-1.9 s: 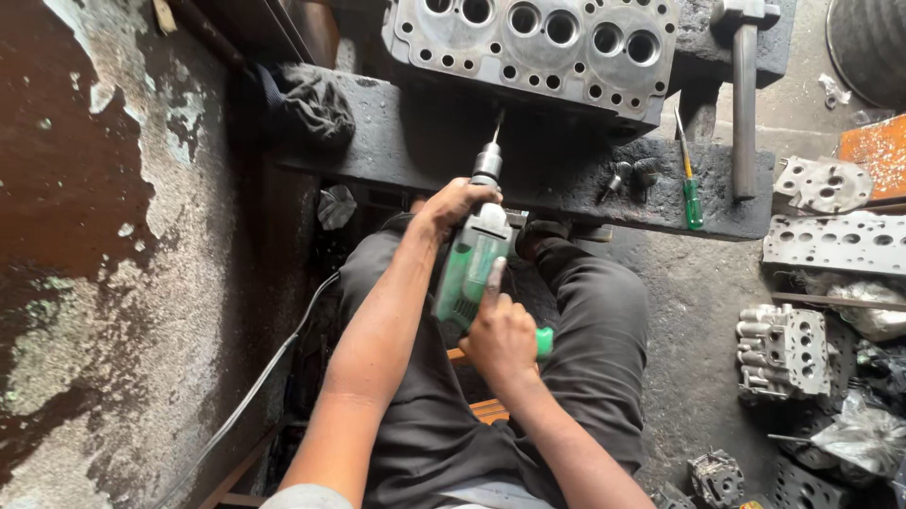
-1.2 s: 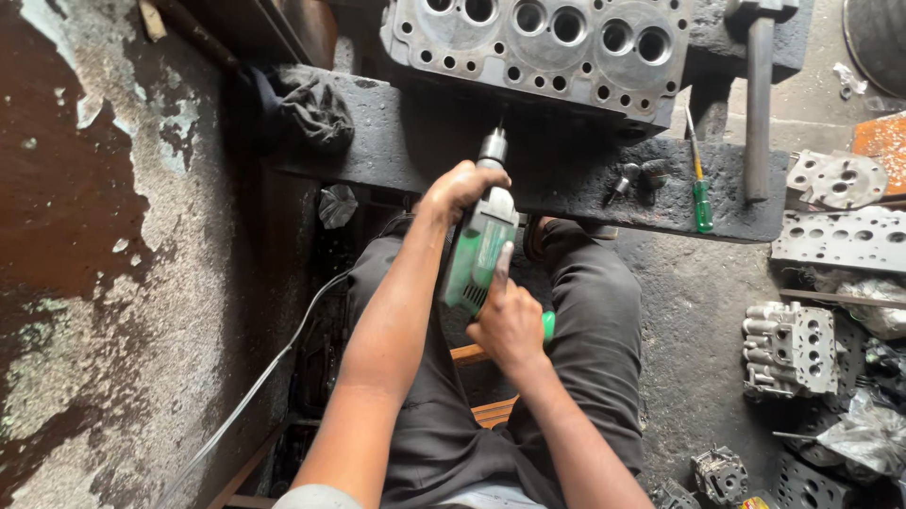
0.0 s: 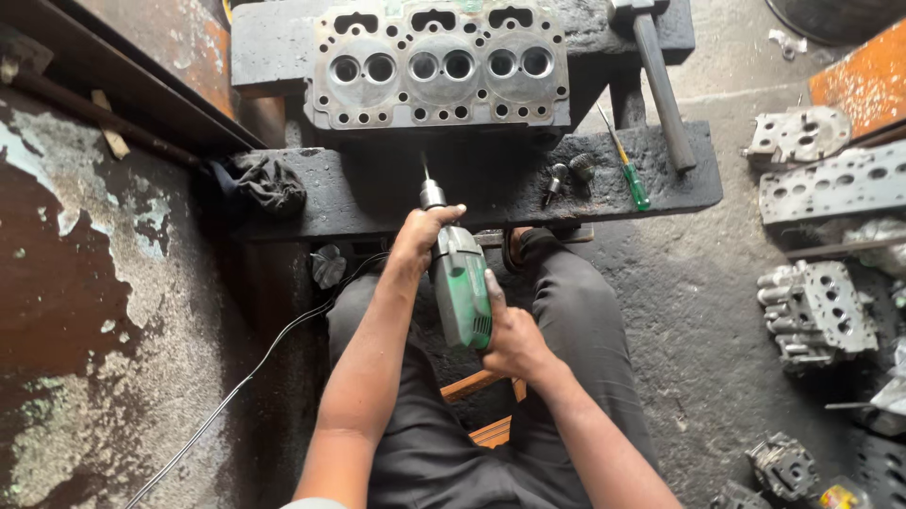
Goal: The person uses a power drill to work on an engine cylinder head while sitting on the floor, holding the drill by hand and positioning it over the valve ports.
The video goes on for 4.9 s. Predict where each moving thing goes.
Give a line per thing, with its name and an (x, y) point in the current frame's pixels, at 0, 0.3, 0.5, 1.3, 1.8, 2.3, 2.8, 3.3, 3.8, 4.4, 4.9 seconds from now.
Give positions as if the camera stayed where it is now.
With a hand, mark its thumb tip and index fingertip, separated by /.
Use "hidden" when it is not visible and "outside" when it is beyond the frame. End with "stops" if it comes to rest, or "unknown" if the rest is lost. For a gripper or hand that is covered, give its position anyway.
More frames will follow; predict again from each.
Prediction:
green power drill: (460, 276) (459, 260) (460, 271) (451, 256) (444, 284) (458, 242) (443, 245) (441, 246) (443, 247) (464, 272) (453, 263)
left hand: (458, 208)/(455, 219) (459, 194)/(457, 204) (458, 204)/(458, 216) (454, 198)/(442, 193) (449, 226)/(433, 212) (454, 185)/(441, 180) (446, 183)/(438, 187) (448, 184)/(442, 192) (448, 190)/(442, 191) (459, 215)/(444, 205) (452, 206)/(443, 203)
right hand: (491, 345)/(496, 264) (492, 322)/(491, 246) (494, 336)/(490, 260) (468, 316)/(485, 253) (450, 339)/(479, 284) (468, 296)/(487, 238) (471, 303)/(464, 240) (462, 303)/(449, 240) (460, 293)/(451, 244) (490, 312)/(487, 267) (479, 327)/(475, 256)

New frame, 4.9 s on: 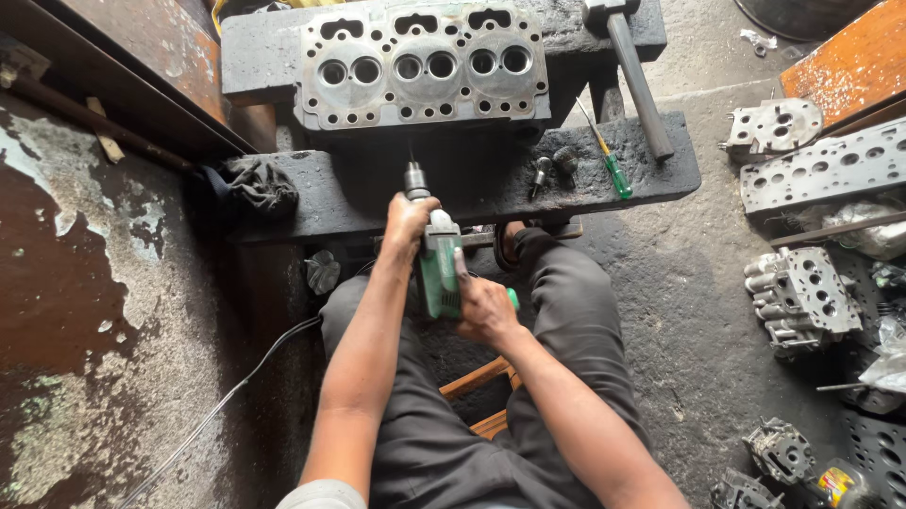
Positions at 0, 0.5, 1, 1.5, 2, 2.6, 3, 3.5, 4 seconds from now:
green power drill: (440, 257) (430, 261) (422, 279) (416, 258) (415, 283) (434, 285) (444, 283) (412, 259) (376, 211)
left hand: (437, 202)/(428, 200) (429, 204)/(414, 206) (430, 221)/(417, 207) (421, 200)/(413, 193) (417, 224)/(405, 217) (433, 226)/(427, 223) (435, 223)/(435, 224) (386, 201)/(387, 204) (344, 174)/(366, 170)
right hand: (469, 319)/(460, 248) (440, 324)/(452, 254) (441, 338)/(438, 274) (442, 318)/(432, 249) (436, 345)/(431, 273) (464, 351)/(447, 278) (484, 346)/(469, 266) (461, 309)/(439, 244) (420, 253)/(382, 180)

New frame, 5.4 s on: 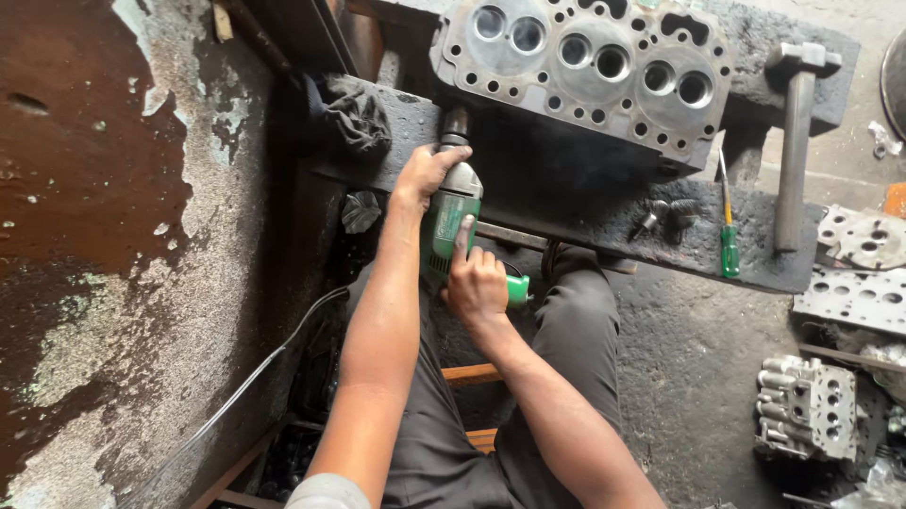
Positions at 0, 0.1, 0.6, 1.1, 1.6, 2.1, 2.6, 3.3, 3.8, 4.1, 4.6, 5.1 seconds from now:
green power drill: (453, 215) (450, 214) (442, 228) (455, 243) (467, 273) (449, 277) (444, 262) (432, 267) (436, 271) (440, 270) (443, 232) (442, 219)
left hand: (465, 147)/(461, 157) (463, 148)/(457, 159) (462, 164)/(453, 178) (476, 167)/(473, 175) (474, 194)/(467, 192) (469, 201)/(466, 201) (461, 187)/(455, 187) (453, 192)/(443, 186) (456, 199)/(447, 187) (462, 199)/(451, 189) (470, 165)/(462, 166) (467, 152)/(456, 149)
right hand: (456, 286)/(475, 215) (454, 286)/(472, 218) (445, 291)/(459, 232) (458, 322)/(485, 243) (486, 347)/(502, 267) (452, 352)/(480, 277) (457, 333)/(480, 260) (428, 334)/(462, 266) (435, 333)/(469, 275) (446, 327)/(475, 274) (440, 301)/(466, 238) (448, 284)/(468, 220)

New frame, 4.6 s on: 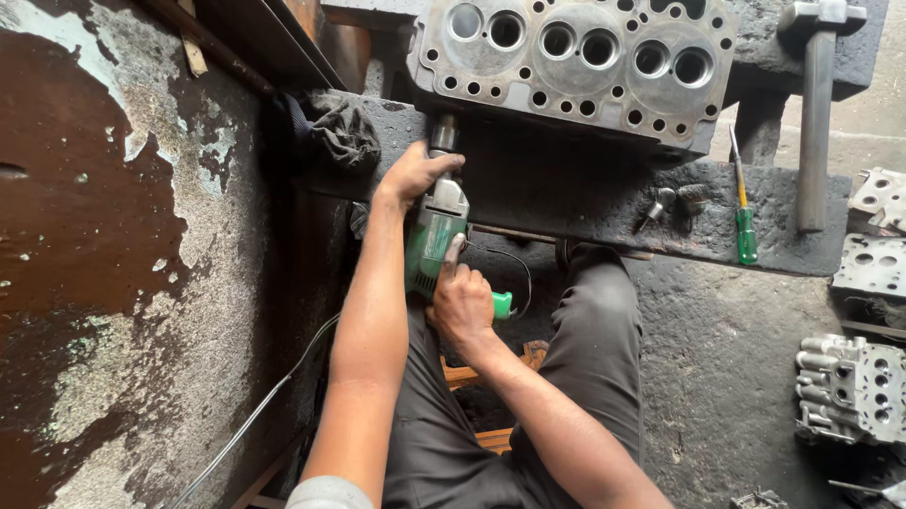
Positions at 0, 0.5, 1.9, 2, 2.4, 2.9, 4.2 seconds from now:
green power drill: (439, 233) (437, 220) (429, 265) (428, 269) (429, 272) (431, 279) (456, 229)
left hand: (459, 161)/(453, 162) (456, 147)/(445, 146) (452, 197)/(445, 169) (453, 199)/(446, 177) (451, 204)/(442, 184) (449, 205)/(442, 186) (467, 157)/(457, 163)
right hand: (444, 302)/(463, 237) (451, 284)/(462, 218) (435, 337)/(453, 267) (439, 339)/(452, 271) (440, 345)/(457, 279) (450, 335)/(461, 280) (475, 307)/(492, 227)

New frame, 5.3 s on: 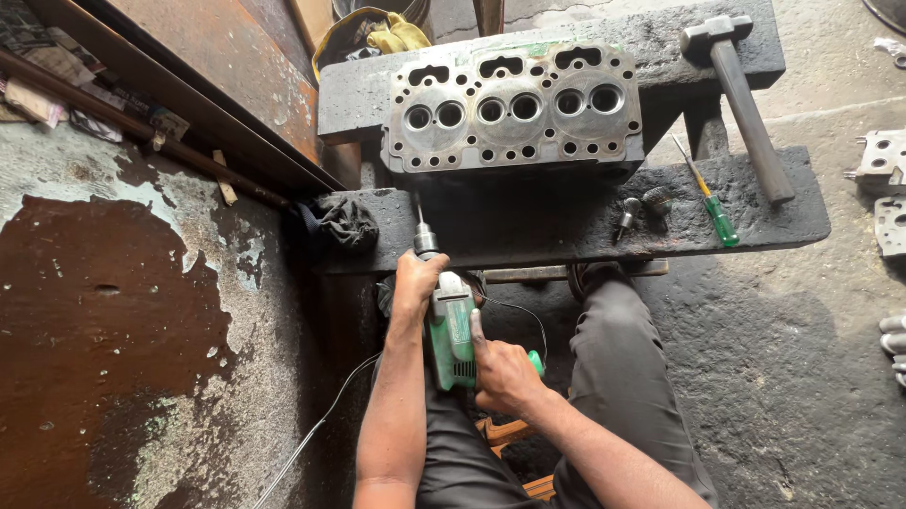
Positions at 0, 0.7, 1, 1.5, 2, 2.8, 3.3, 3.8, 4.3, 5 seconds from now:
green power drill: (452, 322) (445, 329) (434, 332) (428, 330) (429, 318) (438, 330) (442, 319) (430, 285) (435, 316) (443, 275)
left hand: (443, 258)/(434, 255) (441, 261)/(431, 256) (435, 268)/(431, 271) (427, 266)/(421, 263) (428, 255)/(422, 255) (436, 261)/(424, 261) (441, 252)/(431, 255) (436, 222)/(427, 220) (438, 252)/(433, 251) (440, 216)/(438, 226)
right hand: (490, 382)/(477, 307) (470, 394)/(475, 315) (465, 402)/(461, 321) (457, 400)/(455, 320) (455, 389)/(457, 308) (463, 391)/(465, 318) (467, 379)/(470, 307) (449, 343)/(451, 275) (460, 383)/(460, 306) (478, 333)/(467, 260)

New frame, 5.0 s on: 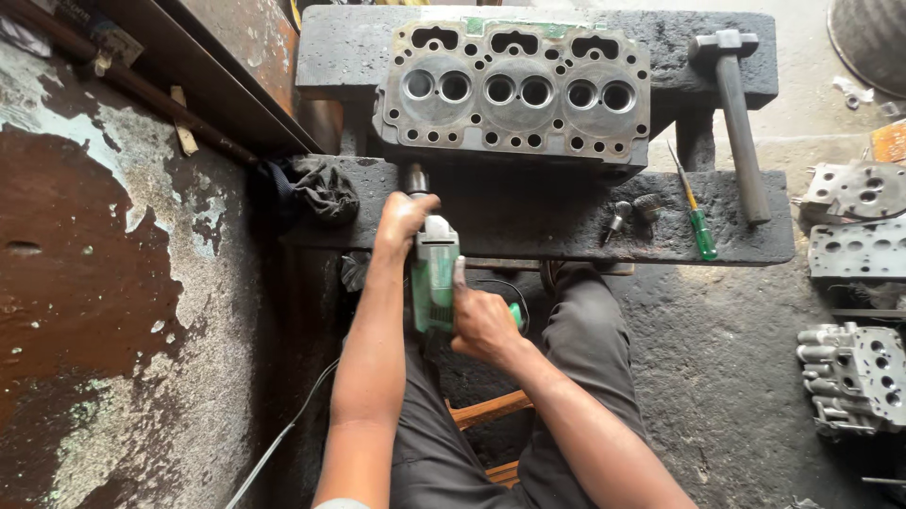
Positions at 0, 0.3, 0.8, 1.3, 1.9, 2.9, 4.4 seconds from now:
green power drill: (435, 266) (432, 276) (435, 313) (430, 274) (425, 293) (531, 425) (533, 389)
left hand: (435, 201)/(431, 210) (432, 210)/(425, 217) (431, 245)/(419, 245) (432, 206)/(424, 213) (434, 223)/(423, 225) (499, 357)/(497, 351) (525, 331)/(521, 328)
right hand: (467, 331)/(465, 255) (457, 339)/(463, 265) (466, 369)/(467, 300) (453, 335)/(462, 263) (449, 363)/(455, 287) (576, 444)/(566, 396) (572, 419)/(571, 371)

